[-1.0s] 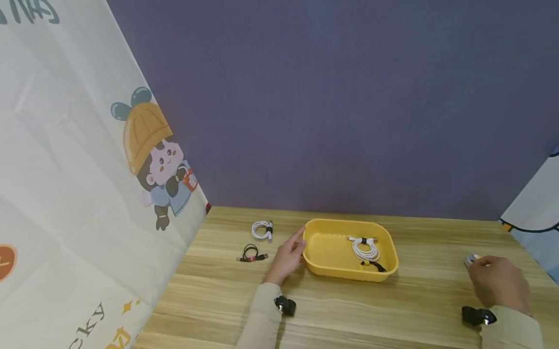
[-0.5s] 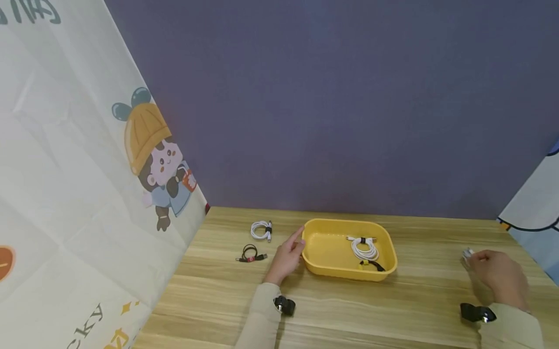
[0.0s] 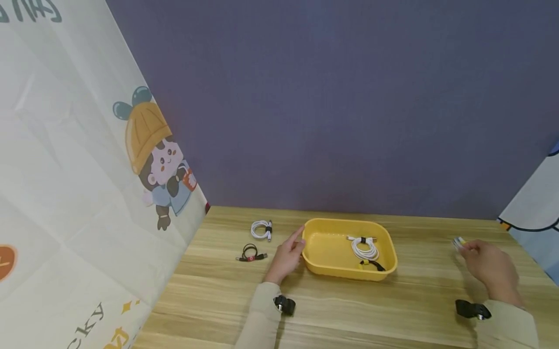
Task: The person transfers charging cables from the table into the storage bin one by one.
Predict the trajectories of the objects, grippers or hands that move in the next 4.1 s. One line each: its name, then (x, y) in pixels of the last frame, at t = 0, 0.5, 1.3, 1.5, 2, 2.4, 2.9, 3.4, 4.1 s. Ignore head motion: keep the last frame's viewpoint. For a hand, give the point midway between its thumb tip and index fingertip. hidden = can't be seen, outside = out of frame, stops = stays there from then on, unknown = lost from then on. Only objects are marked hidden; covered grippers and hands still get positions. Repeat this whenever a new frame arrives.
coiled gray cable with yellow tie: (459, 244) (448, 235) (434, 230) (430, 228) (419, 227) (416, 228) (409, 226) (403, 226) (391, 227)
right hand: (470, 250) (460, 243) (444, 239) (439, 237) (427, 237) (424, 237) (418, 236) (412, 236) (399, 238)

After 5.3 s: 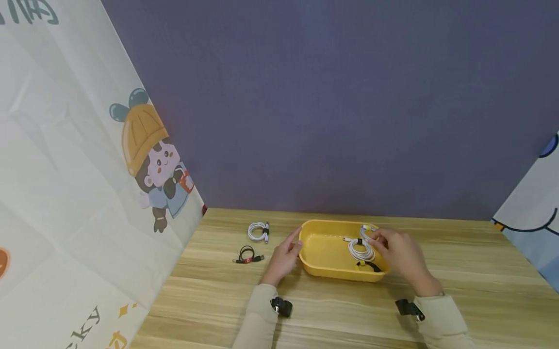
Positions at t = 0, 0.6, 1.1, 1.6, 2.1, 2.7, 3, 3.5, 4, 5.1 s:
coiled gray cable with yellow tie: (369, 234) (361, 237) (354, 241) (350, 244) (346, 248) (343, 250) (341, 252) (339, 253) (339, 254) (334, 257)
right hand: (375, 244) (368, 247) (361, 251) (357, 255) (352, 258) (348, 261) (347, 262) (346, 263) (344, 261) (340, 267)

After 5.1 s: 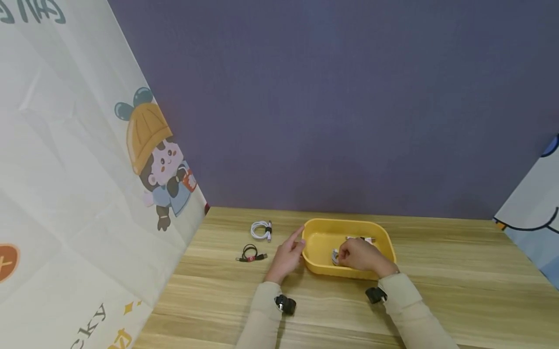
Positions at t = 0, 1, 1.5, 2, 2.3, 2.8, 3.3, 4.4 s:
right hand: (343, 265) (346, 267) (347, 254) (378, 233) (387, 235) (391, 236) stops

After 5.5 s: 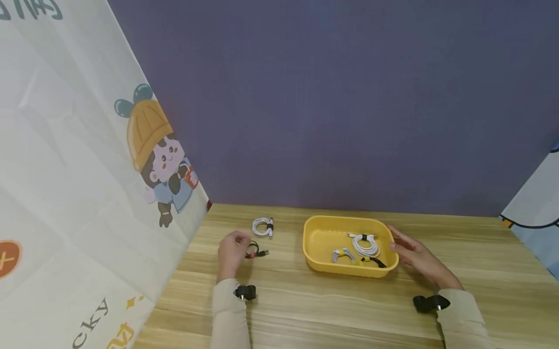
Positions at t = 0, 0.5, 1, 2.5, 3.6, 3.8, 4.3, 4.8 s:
coiled black cable with red tie: (252, 250) (252, 250) (252, 250) (254, 249) (255, 247) (256, 245) (260, 237) (264, 233)
left hand: (250, 240) (247, 246) (247, 251) (247, 251) (251, 244) (251, 241) (255, 234) (260, 229)

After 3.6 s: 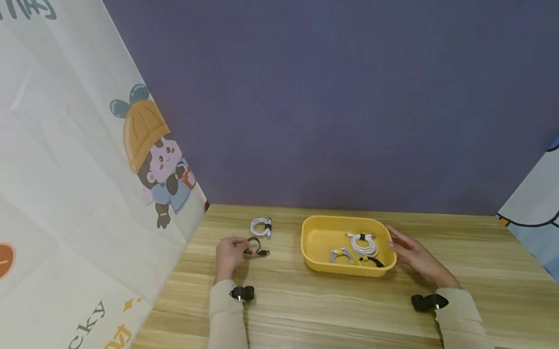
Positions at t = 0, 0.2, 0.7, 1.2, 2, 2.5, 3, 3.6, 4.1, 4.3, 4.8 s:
coiled black cable with red tie: (253, 247) (255, 245) (258, 237) (262, 233) (270, 231) (274, 231) (277, 230) (282, 229) (287, 228) (291, 228) (299, 230)
left hand: (249, 244) (250, 241) (253, 234) (258, 230) (266, 229) (270, 228) (274, 228) (278, 226) (284, 226) (287, 227) (295, 229)

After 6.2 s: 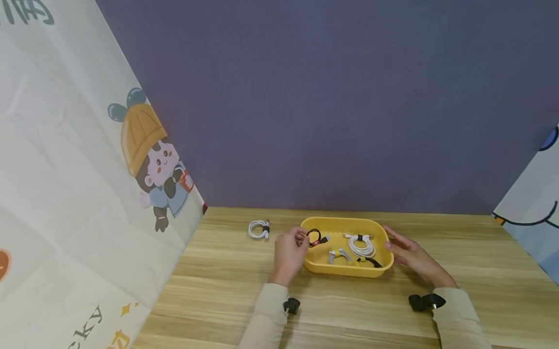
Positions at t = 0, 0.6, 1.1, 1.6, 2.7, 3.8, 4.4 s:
coiled black cable with red tie: (314, 238) (320, 244) (321, 243) (323, 248) (324, 255) stops
left hand: (311, 237) (318, 239) (319, 238) (321, 244) (321, 256) (320, 252) (300, 230)

